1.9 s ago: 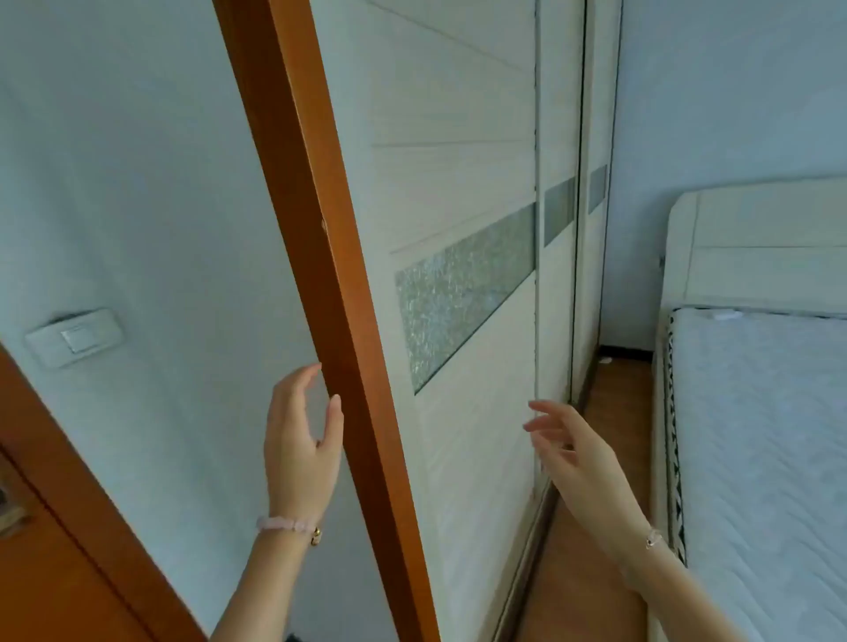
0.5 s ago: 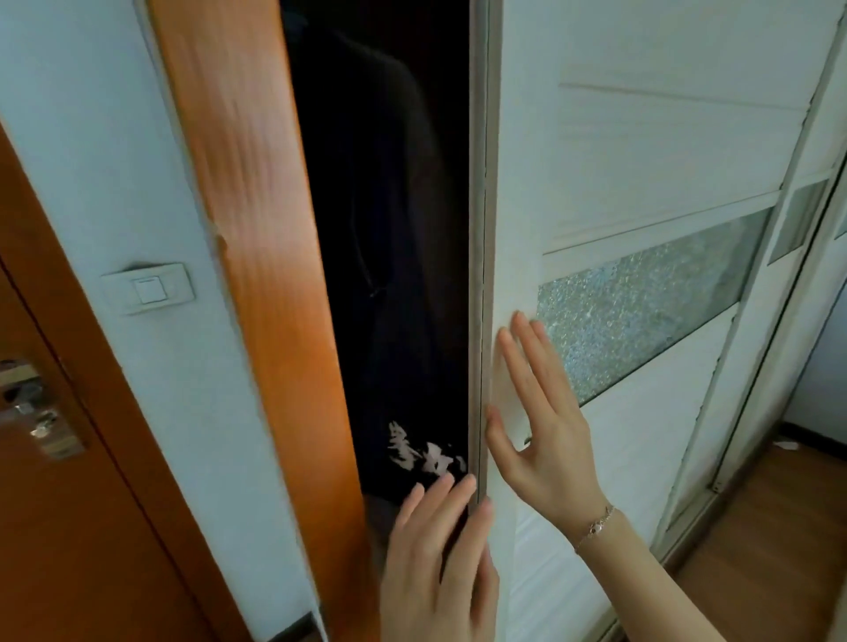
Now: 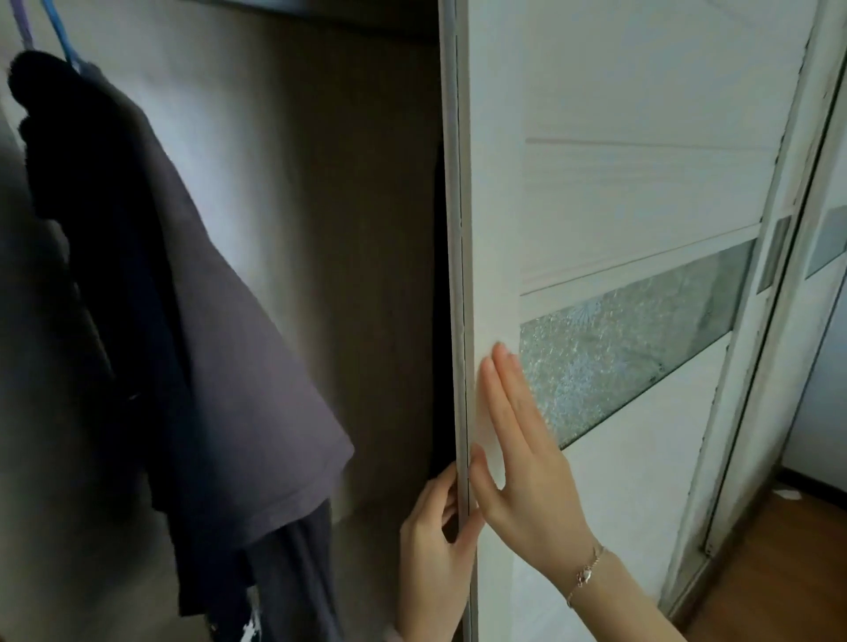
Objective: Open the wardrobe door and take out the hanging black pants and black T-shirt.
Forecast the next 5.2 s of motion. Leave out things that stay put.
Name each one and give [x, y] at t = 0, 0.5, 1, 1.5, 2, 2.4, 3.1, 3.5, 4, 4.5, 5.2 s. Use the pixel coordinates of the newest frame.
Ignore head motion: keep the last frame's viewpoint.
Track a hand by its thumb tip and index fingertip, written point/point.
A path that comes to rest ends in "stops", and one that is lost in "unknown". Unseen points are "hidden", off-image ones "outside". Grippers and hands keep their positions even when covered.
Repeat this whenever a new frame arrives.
white sliding wardrobe door: [622, 318] [702, 266] [735, 246] [744, 240] outside outside outside outside outside outside hidden
black drawstring pants on purple hanger: [439, 304] [439, 304] [439, 304] [439, 304] [439, 304] [445, 251] [422, 249] [402, 243] [376, 286] [397, 513] outside
black Li-Ning T-shirt on blue hanger: hidden [519, 286] [519, 286] [519, 286] [519, 286] [490, 236] [504, 234] [488, 236] [481, 269] [510, 426] outside
left hand: [514, 515]/[478, 459] [584, 444]/[583, 411] [676, 383]/[649, 354] [691, 377]/[662, 347] [545, 185]/[567, 170] [499, 141]/[477, 109] [437, 140]/[448, 124] [420, 109]/[411, 110] [381, 176]/[370, 171] [457, 377]/[433, 369] outside
right hand: [474, 443]/[482, 356] [577, 376]/[595, 311] [641, 345]/[663, 290] [661, 326]/[671, 287] [571, 155]/[576, 118] [508, 116]/[498, 126] [509, 103]/[494, 108] [494, 100]/[481, 104] [492, 162]/[480, 169] [522, 340]/[511, 329] [552, 589]/[563, 611]

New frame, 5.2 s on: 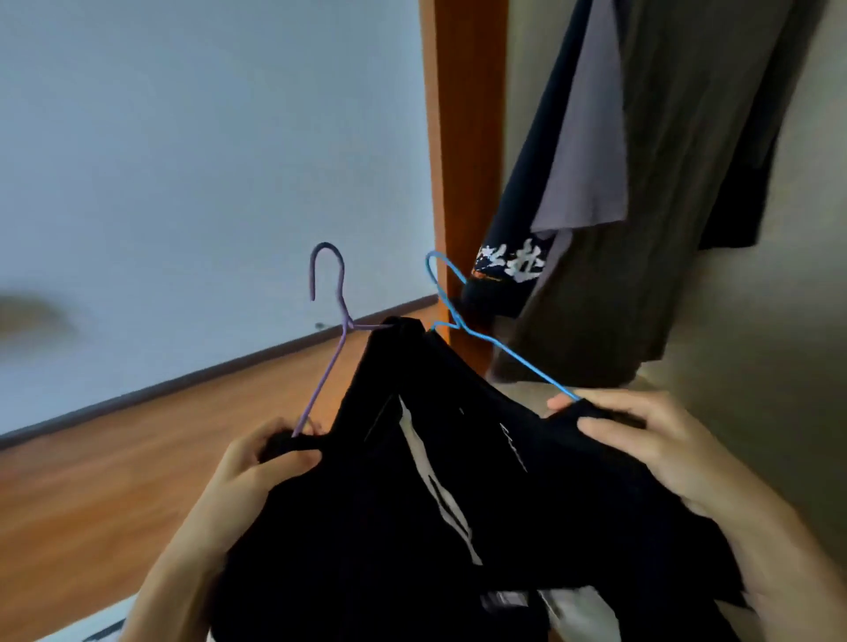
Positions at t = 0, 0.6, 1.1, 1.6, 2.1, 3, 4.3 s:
black drawstring pants on purple hanger: [344, 529] [185, 388] [135, 354] [143, 369] outside outside outside
black Li-Ning T-shirt on blue hanger: [582, 523] [321, 321] [257, 288] [193, 306] outside outside outside
left hand: [331, 463]/[324, 442] [137, 281]/[138, 265] [73, 291]/[68, 275] [77, 325]/[67, 310] outside outside unknown
right hand: [568, 418]/[539, 402] [314, 230]/[294, 224] [221, 204]/[203, 201] [153, 241]/[140, 242] outside outside unknown

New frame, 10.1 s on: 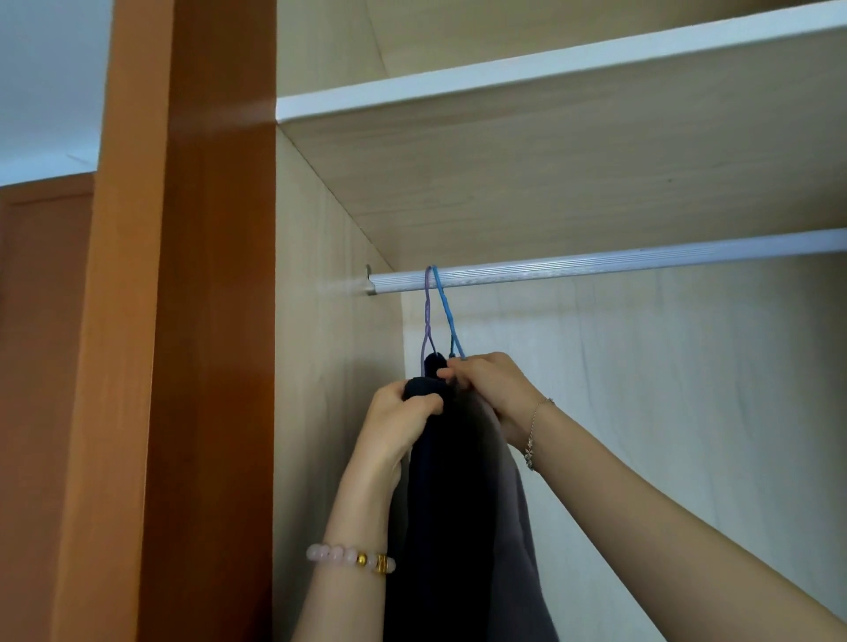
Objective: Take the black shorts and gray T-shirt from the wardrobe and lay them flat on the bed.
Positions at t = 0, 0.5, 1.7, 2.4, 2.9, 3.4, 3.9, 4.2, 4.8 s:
black printed shorts on purple hanger: [430, 529] [425, 516] outside hidden hidden hidden hidden hidden hidden
gray cat T-shirt on blue hanger: [503, 529] [540, 506] outside outside hidden hidden hidden hidden hidden
left hand: [436, 410]/[450, 395] [424, 409]/[442, 392] outside unknown
right hand: [448, 378]/[450, 387] [501, 339]/[487, 325] outside unknown

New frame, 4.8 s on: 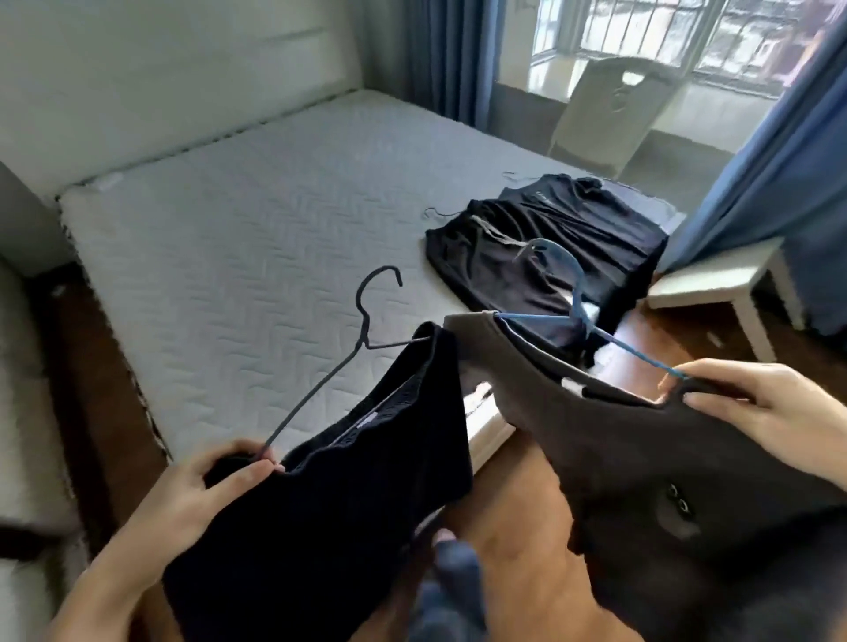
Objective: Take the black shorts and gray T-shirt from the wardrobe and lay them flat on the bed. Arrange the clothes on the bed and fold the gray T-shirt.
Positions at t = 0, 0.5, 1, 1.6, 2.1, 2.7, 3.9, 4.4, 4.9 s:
black printed shorts on purple hanger: [331, 510] [315, 402] [294, 355] [284, 394] [292, 399] [299, 412] [291, 413] [284, 419] [278, 420]
gray cat T-shirt on blue hanger: [662, 490] [493, 323] [439, 313] [436, 333] [451, 340] stops
left hand: [276, 468]/[286, 469] [202, 341]/[199, 344] [164, 330]/[167, 339] [192, 360]/[194, 367] [201, 387]/[189, 386] [353, 552]/[342, 551] [232, 534]/[231, 539] [156, 579]/[173, 568] [165, 596]/[175, 581]
right hand: [680, 400]/[655, 389] [482, 185]/[470, 187] [397, 179]/[392, 186] [385, 242]/[381, 242] [362, 302]/[356, 299] [392, 427]/[382, 429] [302, 505]/[305, 503] [306, 491]/[317, 497] [300, 512]/[300, 512]

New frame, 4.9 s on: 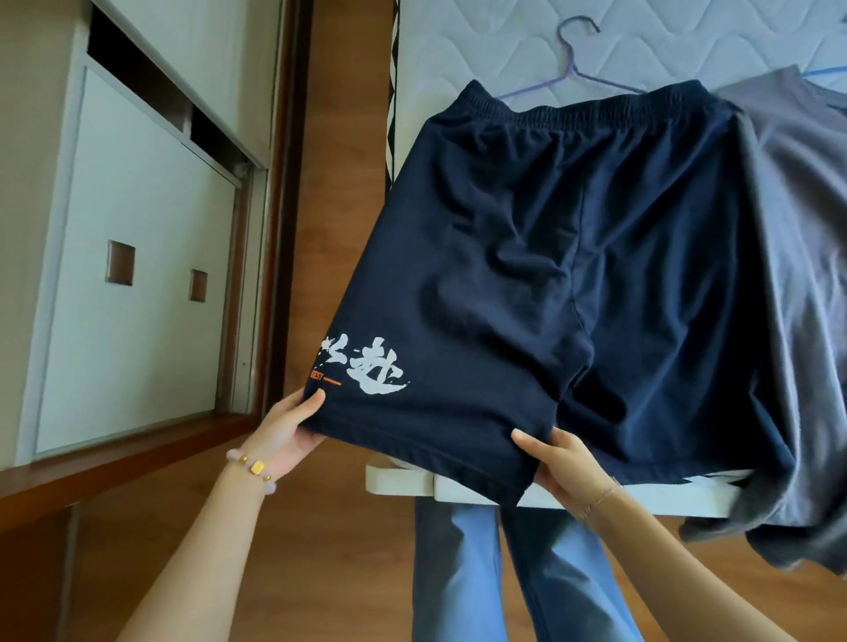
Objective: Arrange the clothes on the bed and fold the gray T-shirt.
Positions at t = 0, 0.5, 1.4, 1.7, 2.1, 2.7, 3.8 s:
black printed shorts on purple hanger: [569, 285] [567, 290] [594, 300] [613, 312] [600, 314] [607, 310] [607, 310]
gray cat T-shirt on blue hanger: [807, 291] [807, 291] [807, 291] [807, 291] [807, 291] [753, 301] [750, 318]
left hand: [329, 387]/[343, 376] [324, 399]/[317, 389] [585, 434]/[587, 457] [604, 472]/[610, 473] [589, 482]/[596, 484] [767, 524]/[749, 503] outside
right hand: [512, 431]/[505, 419] [517, 455]/[515, 451] [761, 399]/[763, 396] [823, 422]/[826, 431] [797, 458]/[795, 450] outside outside

